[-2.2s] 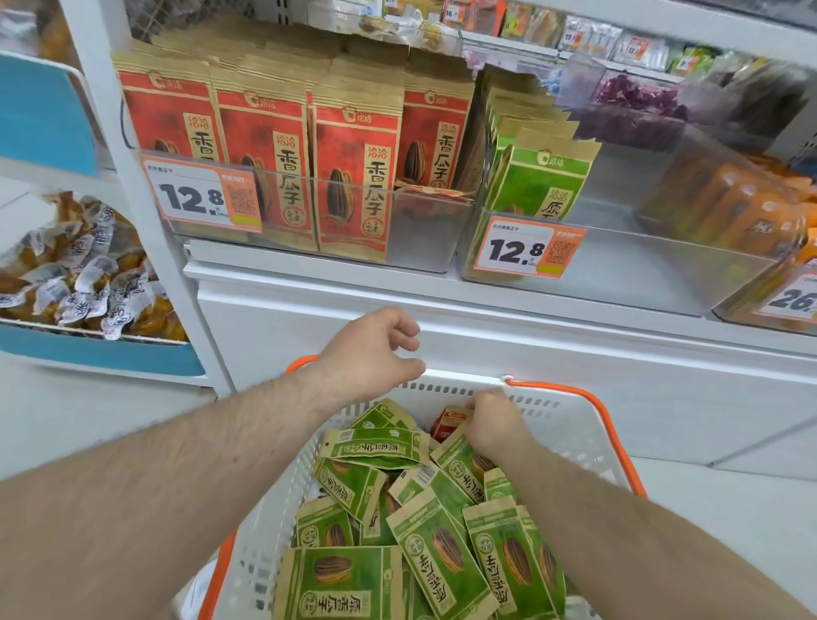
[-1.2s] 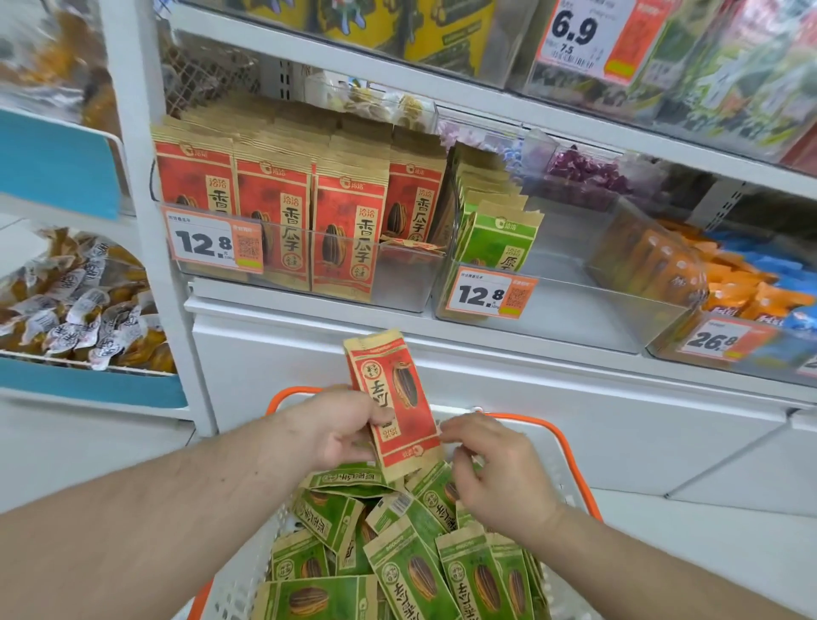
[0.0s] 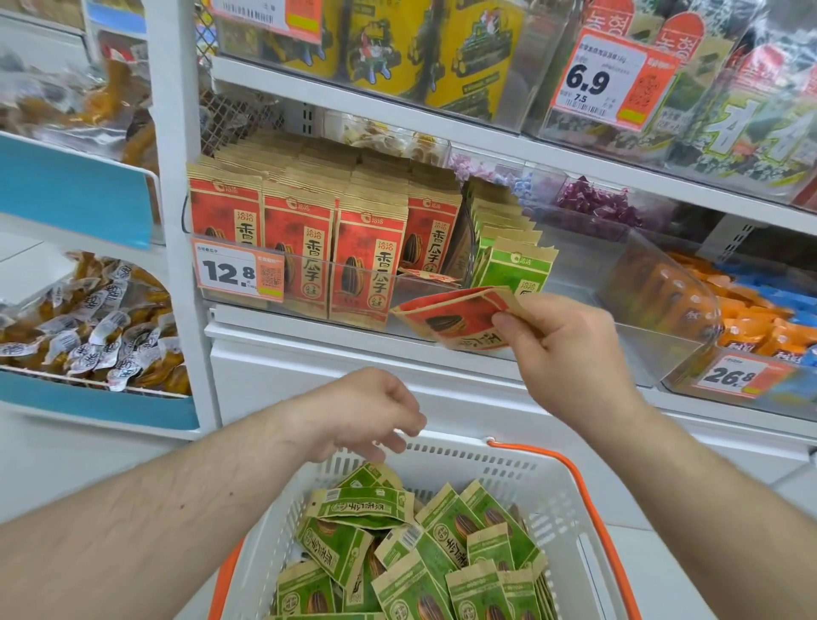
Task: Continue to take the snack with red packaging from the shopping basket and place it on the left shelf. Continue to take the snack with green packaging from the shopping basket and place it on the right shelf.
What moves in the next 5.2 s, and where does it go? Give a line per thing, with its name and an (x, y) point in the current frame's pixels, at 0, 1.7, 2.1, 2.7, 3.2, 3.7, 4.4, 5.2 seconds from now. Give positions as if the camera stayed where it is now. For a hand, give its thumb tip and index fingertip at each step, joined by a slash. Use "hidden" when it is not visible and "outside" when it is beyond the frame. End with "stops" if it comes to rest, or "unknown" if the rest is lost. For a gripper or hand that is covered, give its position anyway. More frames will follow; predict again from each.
red sunflower seed packet: (462, 320) (465, 219) (440, 225) (425, 248) (431, 209) (431, 209) hidden hidden
red sunflower seed packet: (428, 279) (428, 279) (428, 279) (428, 279) (428, 279) (421, 264) (428, 246) (428, 246)
green sunflower seed packet: (481, 597) (481, 597) (481, 597) (481, 597) (481, 597) (481, 597) outside (521, 555)
left hand: (424, 421)/(418, 417) (416, 185)/(423, 191) (405, 186)/(413, 182) (406, 171)/(424, 171) (389, 245)/(404, 245) (392, 333)/(407, 322) (454, 481)/(472, 480) (484, 494)/(468, 462)
right hand: (502, 313)/(490, 314) (493, 205)/(484, 212) (464, 201)/(456, 209) (441, 212)/(431, 211) (430, 244)/(421, 236) (421, 256)/(413, 251) (494, 578)/(494, 572) (479, 505)/(498, 503)

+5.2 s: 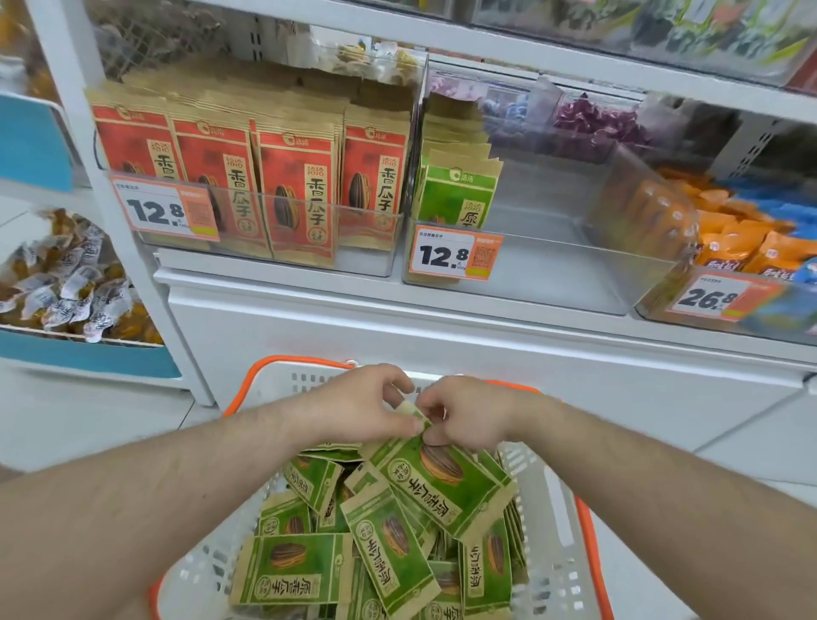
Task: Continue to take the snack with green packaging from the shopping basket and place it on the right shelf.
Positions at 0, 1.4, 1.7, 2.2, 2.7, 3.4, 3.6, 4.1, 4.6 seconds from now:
green sunflower seed packet: (440, 476) (577, 171) (535, 160) (491, 162) (490, 156) stops
green sunflower seed packet: hidden hidden hidden hidden hidden hidden hidden (469, 499) (461, 513)
left hand: (425, 423)/(416, 394) (512, 174)/(483, 155) (502, 170)/(472, 144) (498, 182)/(445, 130) (497, 180)/(440, 126) (492, 188)/(426, 128) (479, 222)/(409, 164) (459, 385)/(424, 340) (443, 411)/(420, 368)
right hand: (424, 434)/(440, 431) (589, 167)/(602, 165) (544, 158)/(547, 155) (500, 161)/(505, 156) (497, 174)/(492, 173) (516, 170)/(511, 170) (539, 162)/(534, 152) (471, 395)/(459, 397) (458, 485)/(450, 473)

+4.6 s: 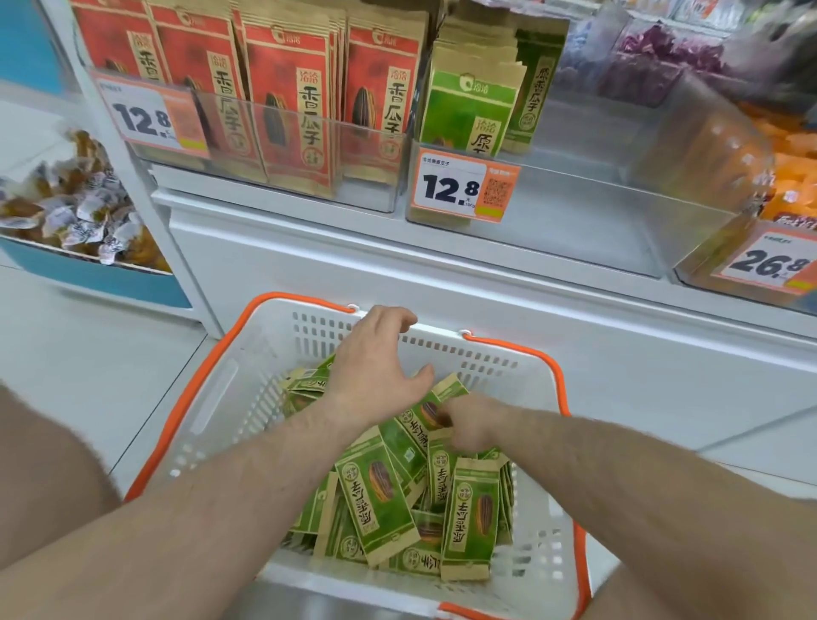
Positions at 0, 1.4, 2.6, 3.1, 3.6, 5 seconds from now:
green sunflower seed packet: (443, 468) (433, 317) (554, 81) (533, 83) stops
left hand: (432, 362)/(414, 315) (426, 324)/(429, 301) (483, 139)/(406, 71) (478, 140)/(408, 72) (480, 139)/(410, 70) (435, 374)/(417, 313)
right hand: (449, 441)/(443, 429) (447, 325)/(441, 315) (559, 89)/(563, 92) (531, 95)/(538, 98) (526, 115)/(525, 114) (461, 477)/(443, 455)

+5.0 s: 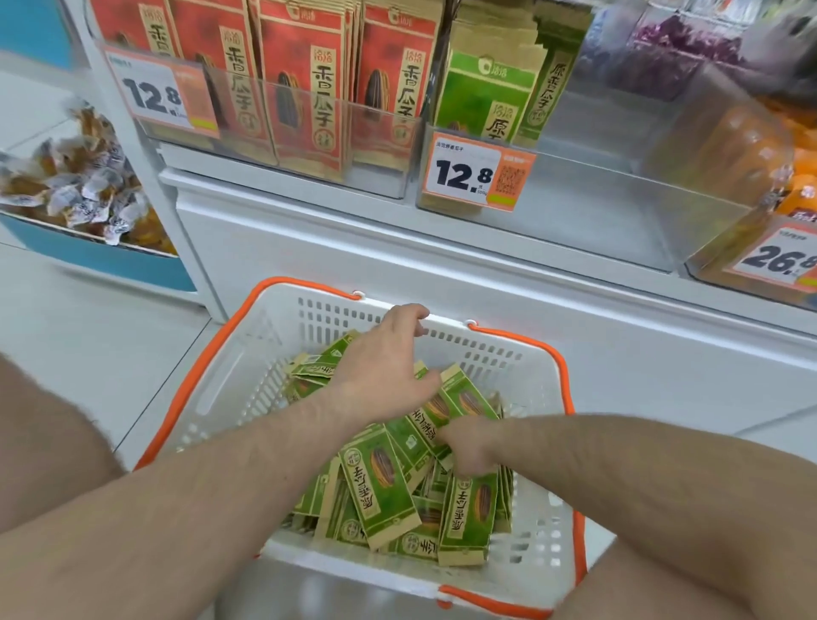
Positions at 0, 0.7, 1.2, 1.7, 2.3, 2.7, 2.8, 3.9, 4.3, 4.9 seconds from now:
green sunflower seed packet: (470, 514) (422, 385) (425, 312) (506, 236) (612, 69) (552, 79) stops
left hand: (442, 362)/(426, 301) (459, 443)/(438, 442) (424, 331)/(423, 309) (499, 231)/(488, 212) (491, 119)/(425, 58) (487, 125)/(419, 68) (486, 123)/(419, 67) (489, 121)/(417, 61) (453, 170)/(399, 109) (399, 324)/(389, 268)
right hand: (464, 465)/(445, 444) (461, 343)/(460, 359) (454, 343)/(451, 327) (512, 244)/(505, 247) (624, 82)/(635, 73) (550, 82)/(551, 79) (545, 89)/(548, 84) (556, 98)/(567, 86) (601, 73)/(594, 52) (422, 402)/(432, 410)

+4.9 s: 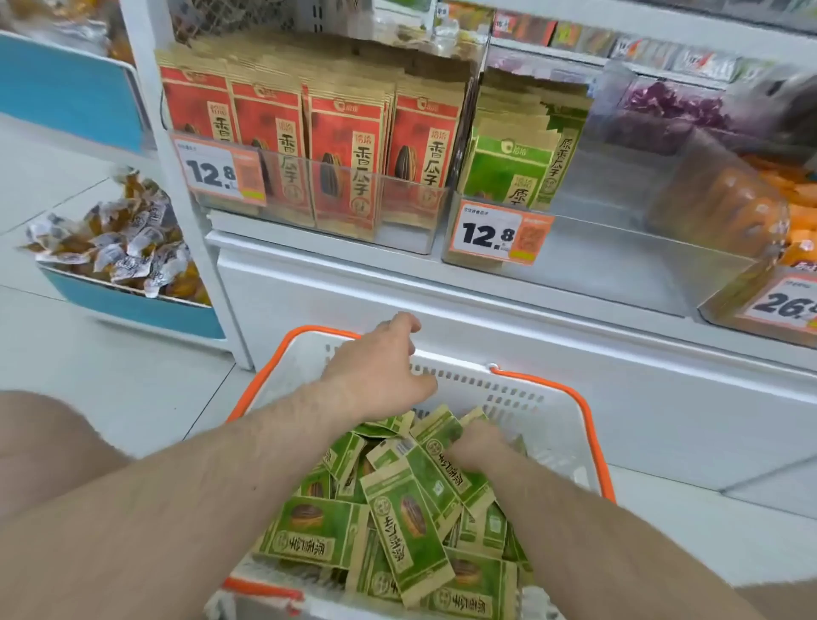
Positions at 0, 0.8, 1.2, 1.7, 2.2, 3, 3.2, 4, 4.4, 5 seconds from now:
green sunflower seed packet: (449, 454) (457, 428) (461, 397) (472, 314) (623, 171) (550, 166) (548, 167) (552, 161) (547, 192) (550, 252)
left hand: (433, 373)/(420, 319) (434, 421)/(425, 366) (456, 400)/(458, 392) (478, 326)/(479, 320) (521, 182)/(468, 141) (513, 197)/(446, 150) (514, 197)/(447, 152) (515, 196)/(446, 149) (512, 198)/(446, 141) (510, 190)/(444, 135)
right hand: (448, 446)/(458, 455) (462, 423)/(460, 400) (458, 355)/(453, 322) (501, 297)/(499, 310) (650, 174)/(671, 165) (565, 152)/(565, 160) (559, 159)/(557, 170) (525, 175)/(544, 180) (544, 175)/(568, 179) (536, 202)/(558, 209)

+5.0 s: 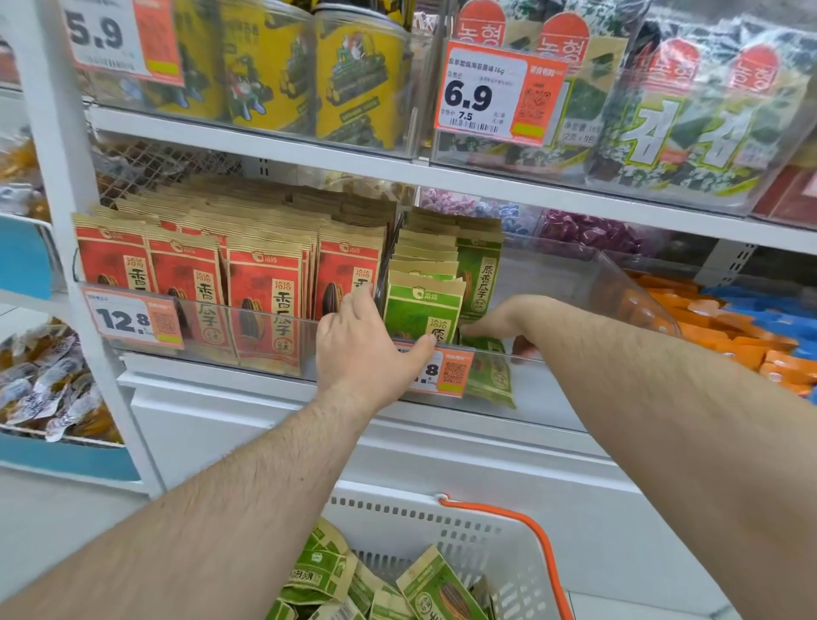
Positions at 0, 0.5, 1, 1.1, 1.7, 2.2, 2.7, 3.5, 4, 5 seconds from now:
green sunflower seed packet: (486, 368) (488, 320) (479, 279) (479, 279) (478, 280) (478, 280) stops
green sunflower seed packet: (442, 589) (442, 589) (442, 589) (442, 589) (442, 589) (442, 589) (442, 589) (442, 594) (414, 555) (534, 307)
left hand: (429, 327)/(364, 277) (428, 329)/(365, 278) (428, 330)/(368, 280) (428, 330)/(367, 281) (430, 330)/(368, 279) (429, 327)/(368, 279) (391, 441)/(355, 382) (371, 539)/(378, 499) (410, 593)/(403, 571) (428, 332)/(375, 287)
right hand: (463, 327)/(487, 329) (455, 309)/(481, 314) (474, 294)/(500, 278) (474, 299)/(496, 282) (459, 301)/(490, 285) (473, 297)/(483, 292) (464, 430)/(464, 431) (445, 606)/(447, 578) (412, 548)/(390, 480) (557, 308)/(568, 310)

